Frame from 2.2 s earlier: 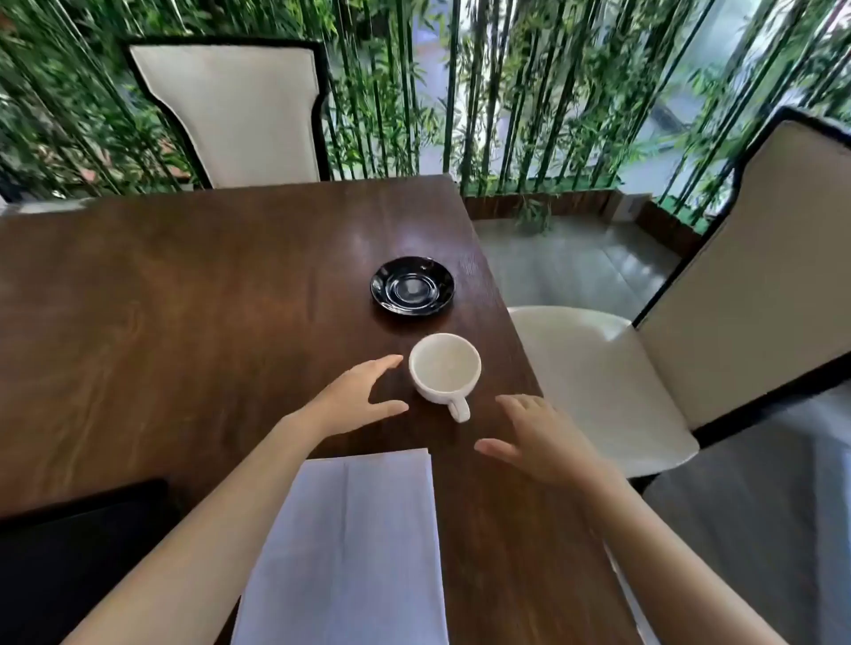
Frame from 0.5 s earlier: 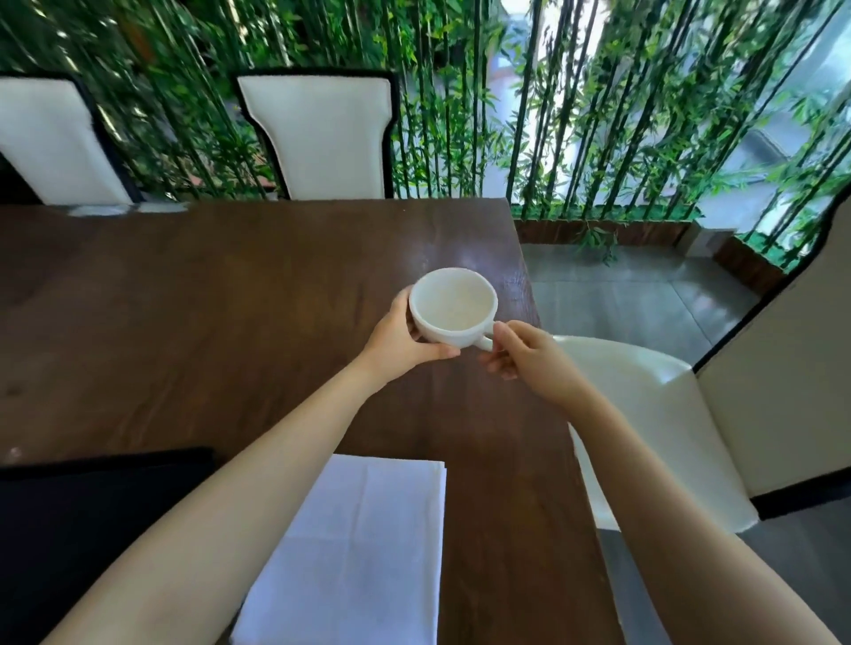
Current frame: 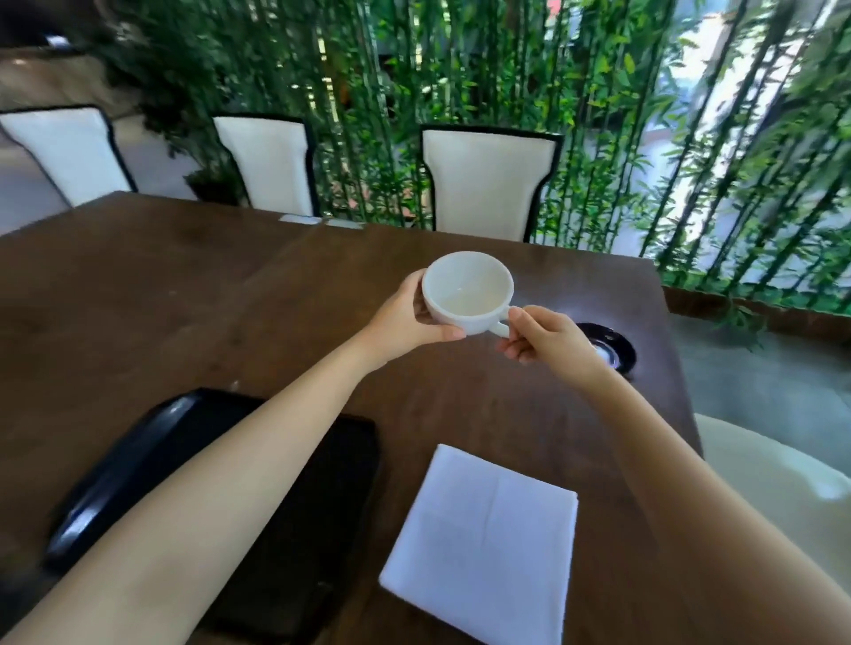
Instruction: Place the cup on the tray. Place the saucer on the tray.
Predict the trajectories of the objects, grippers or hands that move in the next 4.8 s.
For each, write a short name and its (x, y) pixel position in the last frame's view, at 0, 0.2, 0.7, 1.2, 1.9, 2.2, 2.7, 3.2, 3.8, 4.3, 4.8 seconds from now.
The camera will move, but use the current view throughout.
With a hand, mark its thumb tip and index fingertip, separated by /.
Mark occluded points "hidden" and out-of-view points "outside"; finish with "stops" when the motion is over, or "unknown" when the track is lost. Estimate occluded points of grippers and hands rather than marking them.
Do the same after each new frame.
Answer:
white cup: (468, 291) (352, 304) (181, 372) (184, 410) (192, 417) (192, 422) (194, 428) stops
left hand: (462, 334)/(439, 272) (351, 342)/(331, 285) (188, 409)/(176, 358) (189, 439)/(172, 400) (197, 447)/(179, 409) (195, 453)/(177, 414) (176, 463)/(160, 420) (214, 342)/(222, 334) (484, 357)/(480, 350) (549, 356)/(544, 347) (562, 339)/(554, 340)
right hand: (511, 309)/(510, 339) (396, 316)/(396, 347) (226, 378)/(223, 403) (221, 413)/(224, 426) (227, 420)/(232, 426) (226, 425)/(232, 432) (241, 419)/(246, 427) (329, 380)/(341, 393) (567, 383)/(568, 391) (630, 378)/(632, 381) (622, 357)/(628, 353)

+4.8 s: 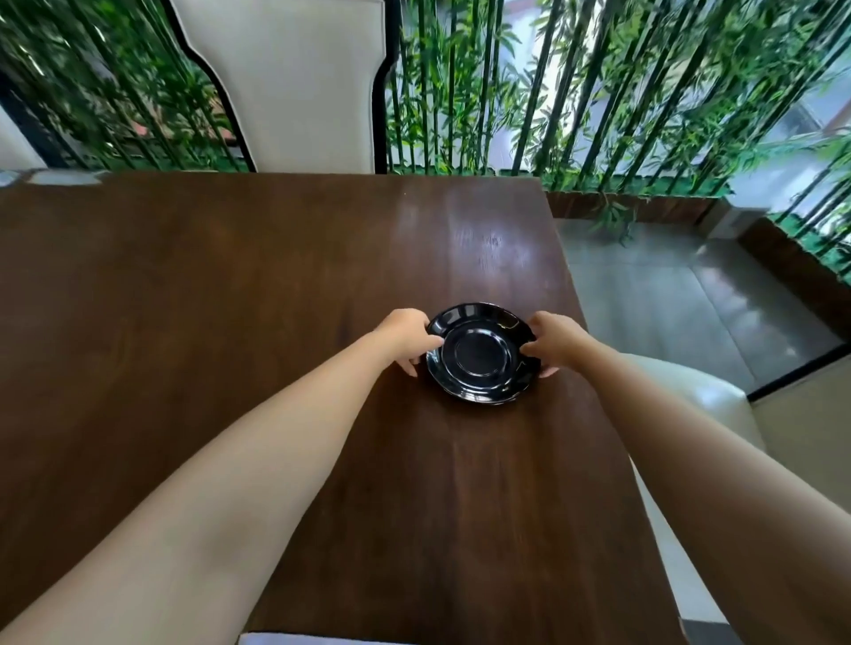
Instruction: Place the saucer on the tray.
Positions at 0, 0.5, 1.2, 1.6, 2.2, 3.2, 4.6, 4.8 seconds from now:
black saucer: (480, 352) (481, 354) (494, 316) (344, 387) outside outside outside outside
left hand: (440, 341)/(430, 338) (441, 356)/(445, 336) (425, 326)/(439, 288) (224, 424)/(248, 351) unknown
right hand: (524, 349)/(531, 337) (532, 356)/(516, 337) (577, 314)/(545, 283) (460, 368)/(422, 318) outside outside outside outside

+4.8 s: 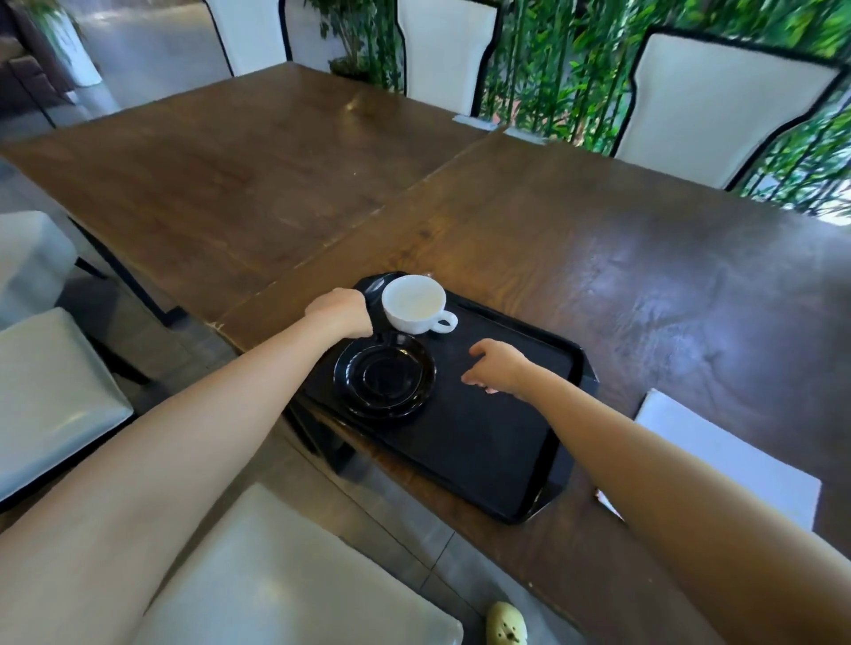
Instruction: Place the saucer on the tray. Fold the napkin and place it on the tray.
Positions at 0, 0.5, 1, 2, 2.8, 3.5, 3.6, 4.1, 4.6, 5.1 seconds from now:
white cloth napkin: (725, 468) (725, 468) (725, 468) (691, 496) (726, 516) (701, 527) (700, 527) (699, 527) (701, 534) (700, 535)
left hand: (361, 329)/(353, 332) (616, 341)/(605, 331) (700, 455)/(697, 424) (676, 399)/(670, 396) (665, 431)/(669, 432) (621, 502)/(623, 490) (620, 507)/(623, 490) (614, 508)/(623, 499) (613, 533)/(620, 520) (610, 531)/(617, 526)
right hand: (463, 377)/(472, 349) (639, 390)/(630, 384) (750, 492)/(757, 464) (812, 482)/(799, 485) outside (779, 631)/(781, 622) (776, 628)/(779, 621) (784, 631)/(781, 616) (796, 635)/(792, 630) (796, 644)/(799, 636)

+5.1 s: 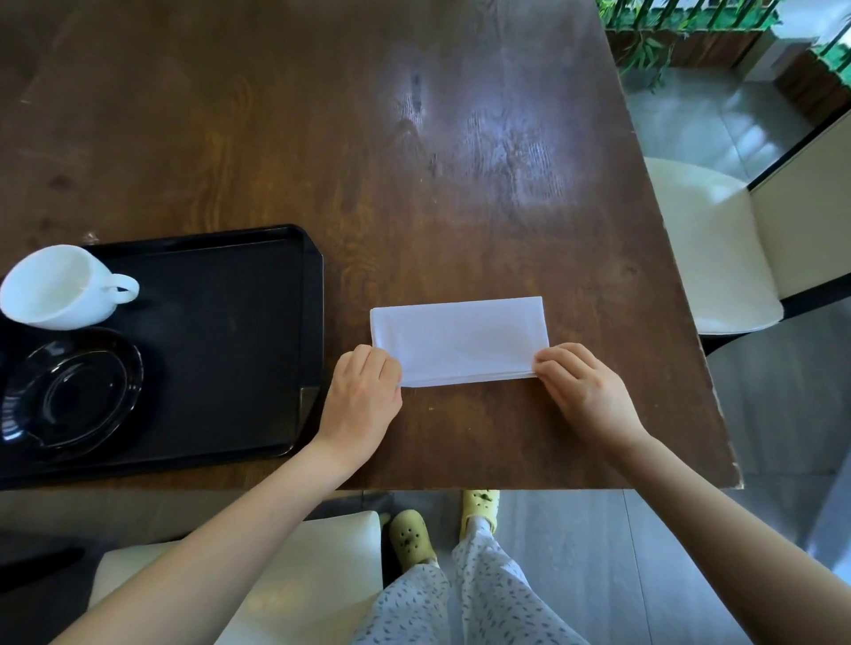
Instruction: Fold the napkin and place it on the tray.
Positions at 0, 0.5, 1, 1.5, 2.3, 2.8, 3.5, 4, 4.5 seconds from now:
white cloth napkin: (459, 342) (461, 341) (463, 342) (457, 345) (464, 350) (466, 376) (436, 346) (434, 337) (435, 334)
left hand: (388, 390)/(389, 383) (437, 329)/(421, 294) (442, 342)/(416, 294) (427, 333)/(409, 296) (453, 353)/(459, 312) (447, 410)/(452, 387) (455, 403)/(449, 375) (410, 320)/(388, 308) (397, 306)/(395, 309)
right hand: (544, 378)/(542, 371) (548, 373)/(543, 370) (430, 323)/(430, 290) (476, 332)/(478, 293) (512, 316)/(518, 305) (555, 374)/(515, 384) (482, 338)/(482, 342) (465, 302)/(461, 304) (474, 296)/(473, 310)

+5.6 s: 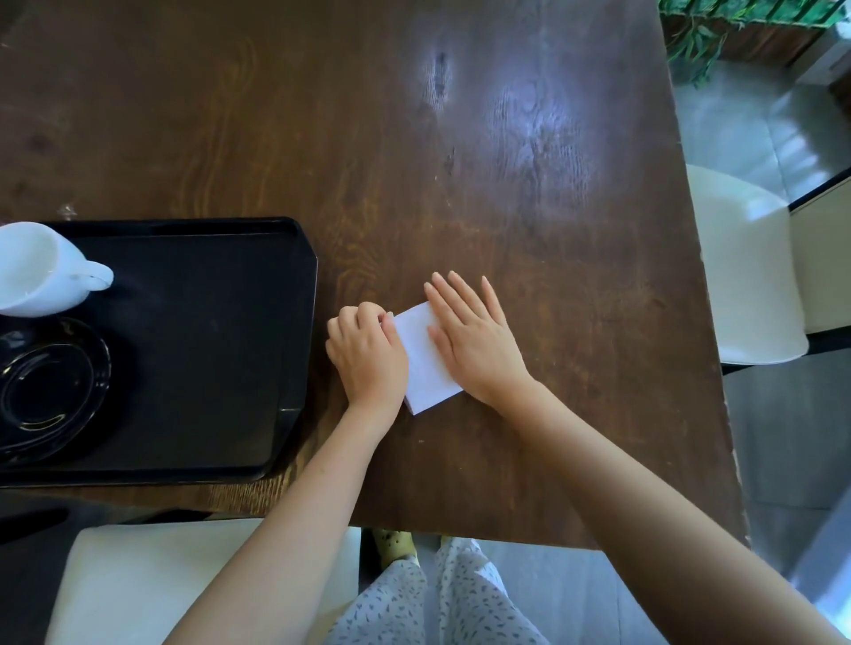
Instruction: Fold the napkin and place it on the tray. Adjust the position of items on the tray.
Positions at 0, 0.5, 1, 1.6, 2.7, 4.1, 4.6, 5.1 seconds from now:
white cloth napkin: (428, 355) (430, 355) (435, 350) (441, 379) (300, 294) (214, 339) (223, 341) (223, 341)
left hand: (379, 318)/(377, 319) (413, 343)/(401, 305) (410, 344)/(399, 300) (405, 360)/(390, 335) (274, 328)/(252, 307) (142, 373)/(125, 349) (107, 356)/(92, 331) (36, 317)/outside
right hand: (435, 321)/(431, 284) (432, 330)/(429, 285) (453, 329)/(454, 274) (476, 384)/(492, 372) (328, 254)/(319, 231) (218, 383)/(222, 282) (180, 346)/(198, 267) (90, 275)/(103, 261)

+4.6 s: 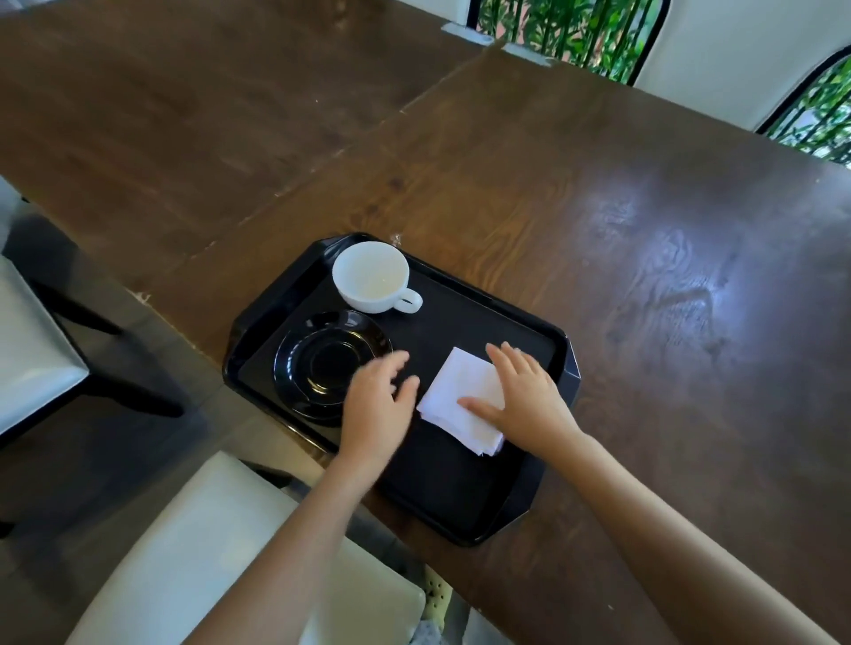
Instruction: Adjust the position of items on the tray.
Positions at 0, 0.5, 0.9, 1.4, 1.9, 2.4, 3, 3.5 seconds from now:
white cup: (371, 277) (371, 274) (394, 272) (399, 274) stops
black saucer: (332, 364) (332, 364) (332, 364) (332, 364) (336, 364) (346, 368) stops
left hand: (410, 374)/(405, 348) (360, 311)/(348, 257) (383, 312)/(372, 258) (361, 310)/(341, 258) (296, 338)/(308, 305) (300, 340)/(317, 307) (396, 309)/(378, 260) (399, 306)/(382, 263)
right hand: (459, 395)/(490, 337) (409, 301)/(414, 291) (434, 301)/(435, 303) (450, 302)/(454, 285) (399, 344)/(409, 339) (401, 352)/(400, 353) (450, 426)/(480, 360) (450, 426)/(479, 362)

